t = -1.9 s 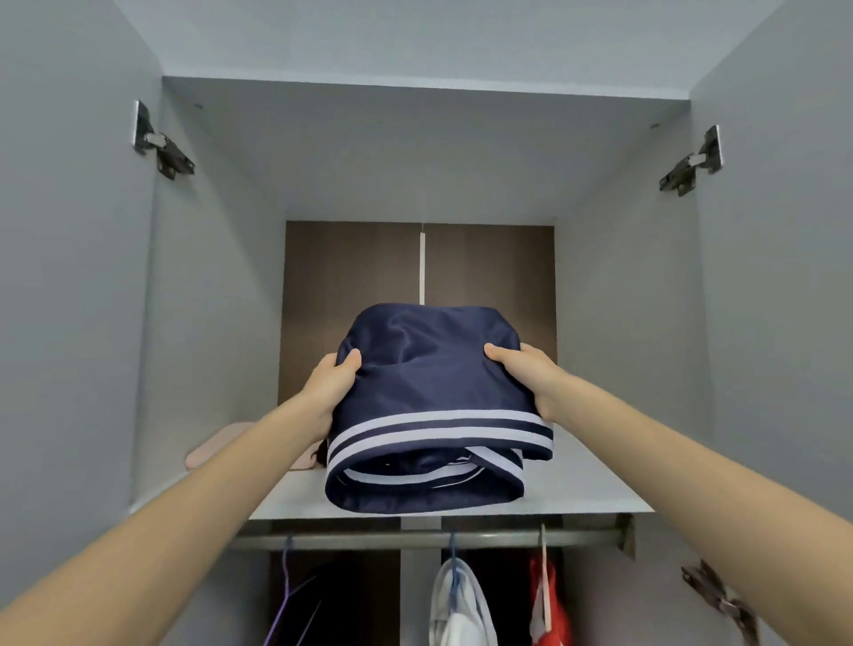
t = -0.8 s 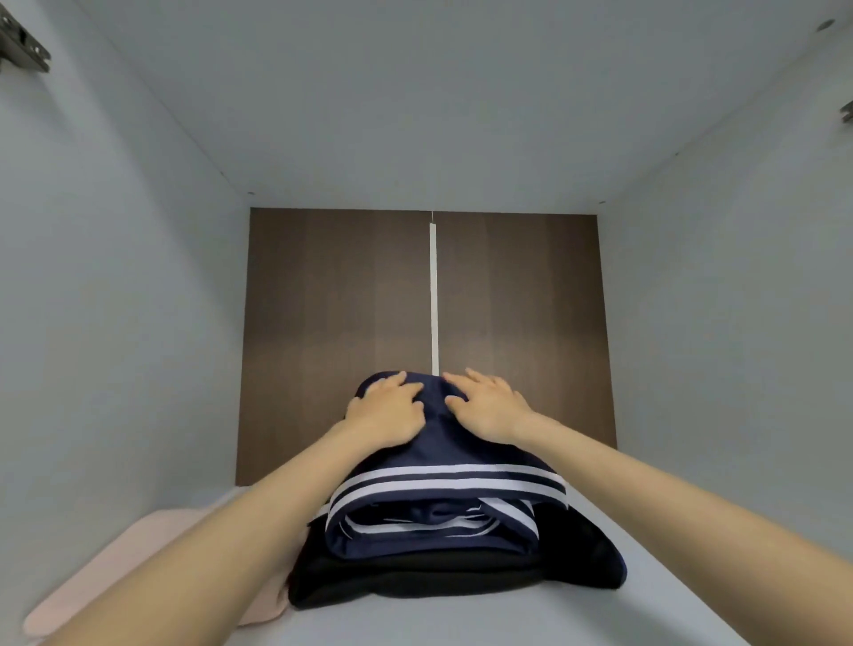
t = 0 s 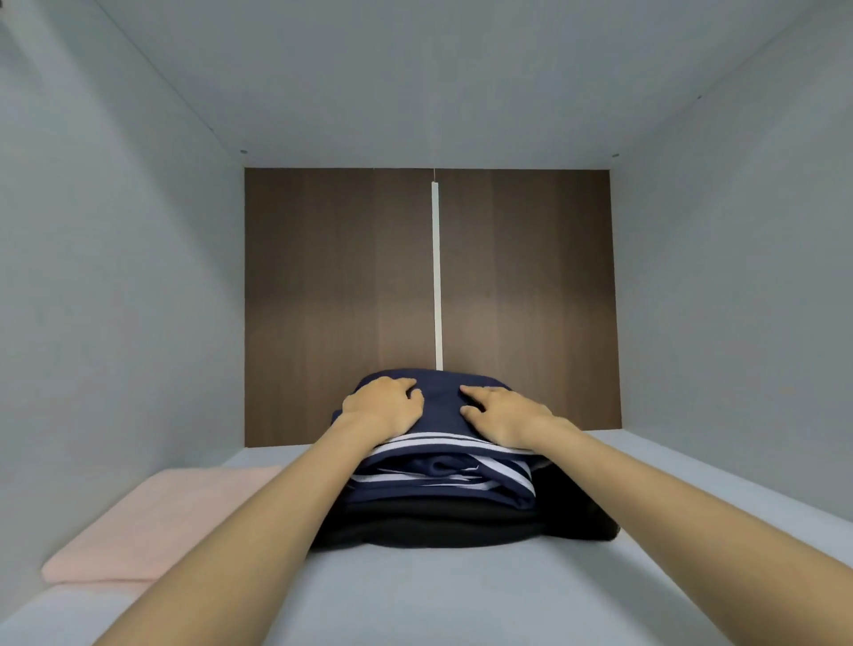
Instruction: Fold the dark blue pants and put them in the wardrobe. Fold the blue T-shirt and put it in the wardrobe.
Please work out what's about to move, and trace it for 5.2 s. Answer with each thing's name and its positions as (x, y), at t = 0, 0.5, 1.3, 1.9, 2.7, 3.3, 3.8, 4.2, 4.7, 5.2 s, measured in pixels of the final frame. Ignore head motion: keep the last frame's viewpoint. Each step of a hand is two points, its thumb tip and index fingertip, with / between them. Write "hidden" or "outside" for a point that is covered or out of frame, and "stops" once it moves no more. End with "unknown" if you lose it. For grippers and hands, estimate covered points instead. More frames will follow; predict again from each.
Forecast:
dark blue pants with white stripes: (440, 437) (468, 443) (468, 443) (468, 443) hidden hidden hidden hidden hidden hidden
left hand: (416, 386)/(414, 374) (475, 404)/(467, 357) unknown
right hand: (462, 402)/(460, 380) (547, 415)/(523, 383) unknown

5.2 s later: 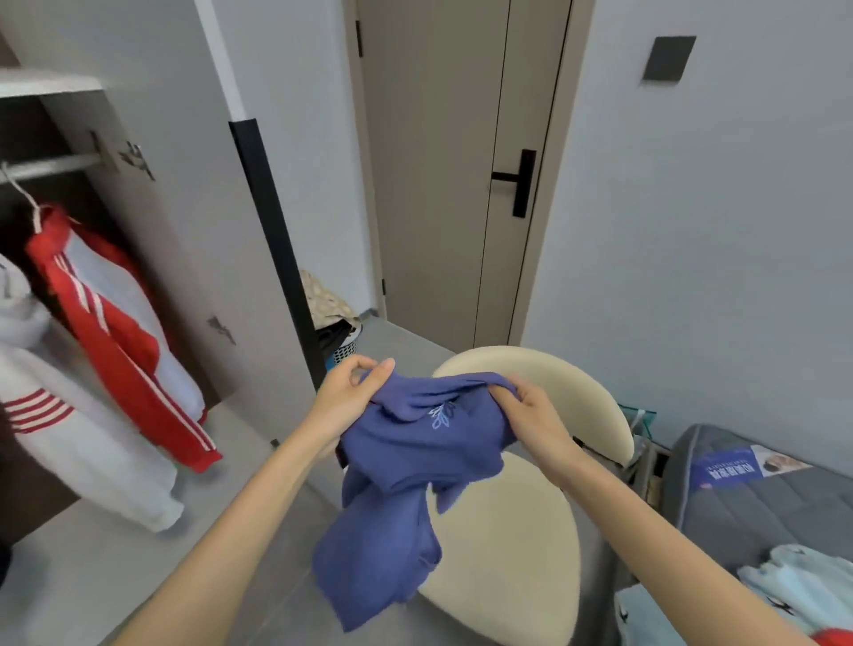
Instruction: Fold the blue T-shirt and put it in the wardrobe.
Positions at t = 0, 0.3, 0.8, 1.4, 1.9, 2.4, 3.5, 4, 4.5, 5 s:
blue T-shirt with leaf embroidery: (413, 459) (401, 494) (459, 489) (427, 475) (437, 487) (437, 480) (422, 471) (442, 470) (465, 486) (485, 526)
left hand: (393, 359)/(384, 377) (349, 463)/(350, 431) (440, 475)/(424, 374) (382, 364)/(386, 361) (463, 412)/(458, 368) (423, 361)/(439, 355) (273, 376)/(289, 375) (312, 374)/(322, 374) (361, 360)/(368, 352) (409, 392)/(412, 400)
right hand: (490, 386)/(469, 385) (496, 363)/(497, 385) (433, 377)/(456, 410) (478, 407)/(503, 392) (444, 378)/(464, 351) (478, 459)/(465, 427) (502, 407)/(520, 409) (568, 378)/(546, 373) (608, 390)/(610, 397) (601, 420)/(600, 438)

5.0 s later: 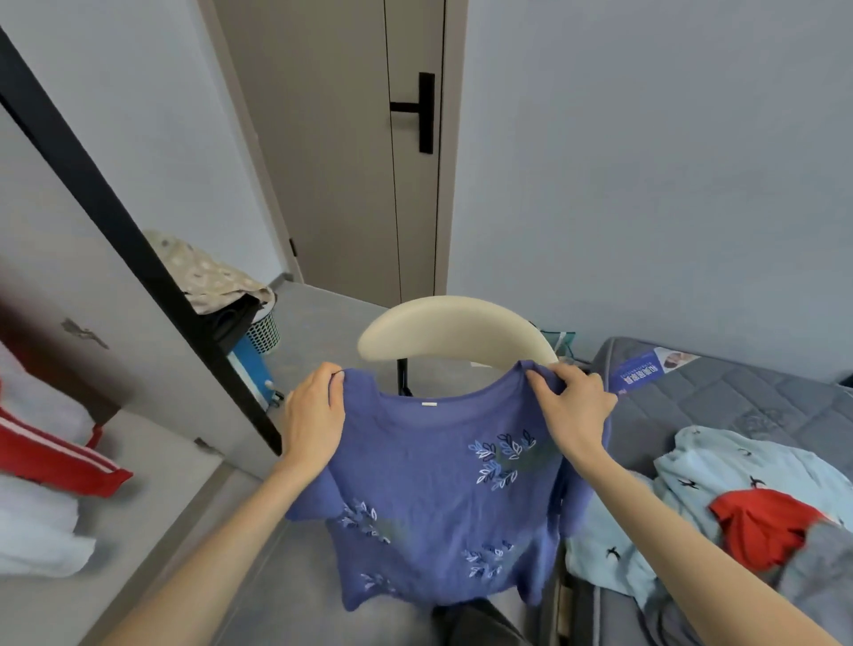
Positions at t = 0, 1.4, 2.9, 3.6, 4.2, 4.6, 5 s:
blue T-shirt with leaf embroidery: (437, 493) (435, 446) (432, 489) (445, 489) (436, 482) (426, 489) (429, 479)
left hand: (333, 373)/(338, 381) (378, 404)/(379, 401) (465, 476)/(472, 449) (464, 471)/(472, 447) (421, 465)/(425, 452) (475, 483)/(470, 464) (450, 477)/(445, 482)
right hand: (537, 365)/(537, 383) (483, 392)/(479, 396) (512, 429)/(515, 433) (534, 440)/(543, 460) (480, 455)/(472, 454) (492, 447)/(498, 438) (466, 423)/(468, 416)

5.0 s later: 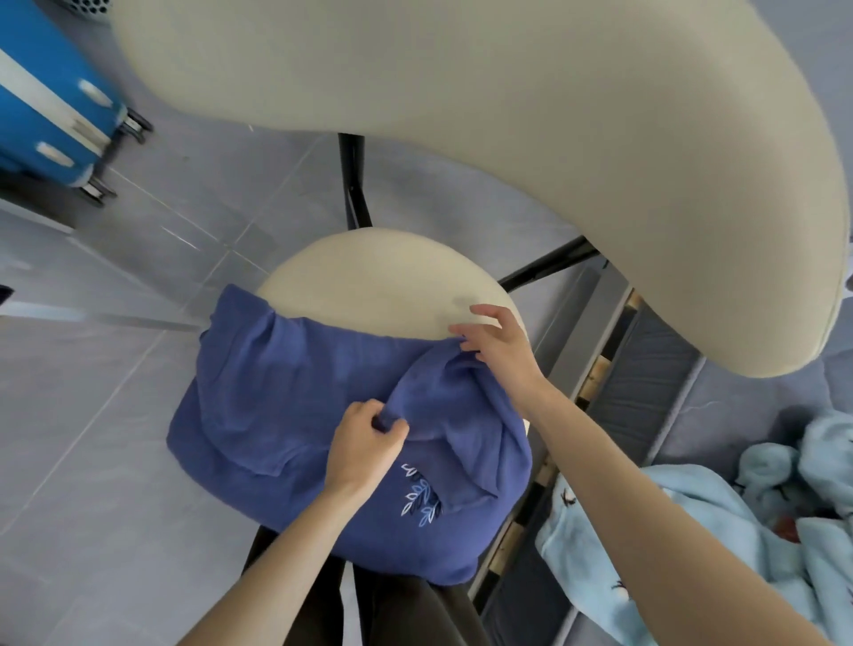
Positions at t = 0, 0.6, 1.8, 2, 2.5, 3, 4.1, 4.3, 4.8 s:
blue T-shirt with leaf embroidery: (353, 426) (354, 442) (319, 441) (320, 441) (315, 446) (314, 444) (310, 435) (289, 440) (321, 451)
left hand: (398, 421)/(385, 432) (346, 392)/(347, 383) (190, 370)/(202, 359) (218, 372)/(216, 365) (144, 363)/(144, 367) (225, 383)/(188, 351) (132, 338)/(125, 338) (58, 332)/(39, 330) (284, 406)/(291, 383)
right hand: (462, 329)/(470, 312) (455, 360)/(449, 333) (271, 347)/(261, 315) (269, 351)/(263, 317) (267, 360)/(265, 325) (201, 355)/(215, 360) (244, 377)/(216, 378) (245, 375)/(206, 378) (376, 331)/(361, 316)

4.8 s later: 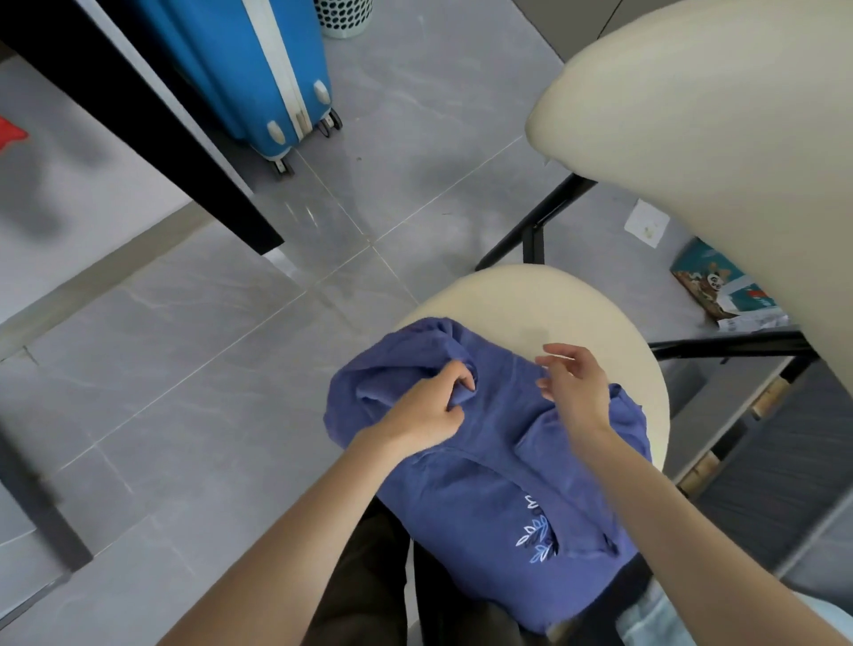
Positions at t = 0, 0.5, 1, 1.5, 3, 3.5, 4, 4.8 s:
blue T-shirt with leaf embroidery: (486, 459) (499, 466) (506, 468) (555, 424) (505, 464) (502, 466) (557, 391) (546, 437)
left hand: (460, 406)/(472, 388) (433, 361)/(460, 309) (451, 339)/(453, 335) (539, 260)/(554, 257) (470, 387)/(464, 342) (471, 385)/(460, 348) (498, 285)/(514, 266) (511, 414)/(519, 387)
right hand: (557, 364)/(547, 347) (601, 425)/(620, 385) (611, 422)/(611, 416) (716, 370)/(713, 361) (604, 496)/(634, 463) (597, 464)/(613, 436) (710, 416)/(703, 401) (617, 498)/(627, 502)

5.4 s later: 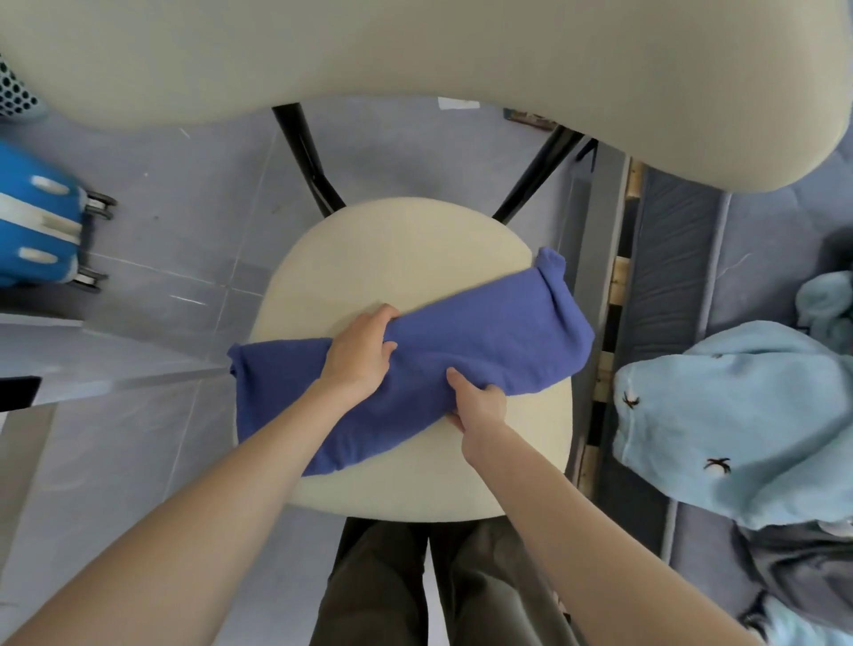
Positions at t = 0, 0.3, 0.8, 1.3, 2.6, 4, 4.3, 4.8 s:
blue T-shirt with leaf embroidery: (416, 370) (399, 385) (403, 382) (397, 385) (433, 377) (434, 350) (435, 341) (440, 350)
left hand: (388, 336)/(393, 316) (369, 404)/(364, 391) (370, 302)/(363, 306) (358, 325)/(336, 249) (379, 461)/(376, 450) (378, 324)/(368, 337) (378, 330)/(385, 346) (412, 320)/(375, 307)
right hand: (449, 368)/(458, 375) (429, 352)/(433, 344) (404, 301)/(413, 302) (422, 313)/(414, 241) (515, 455)/(529, 447) (482, 333)/(500, 315) (497, 321)/(494, 316) (471, 315)/(494, 293)

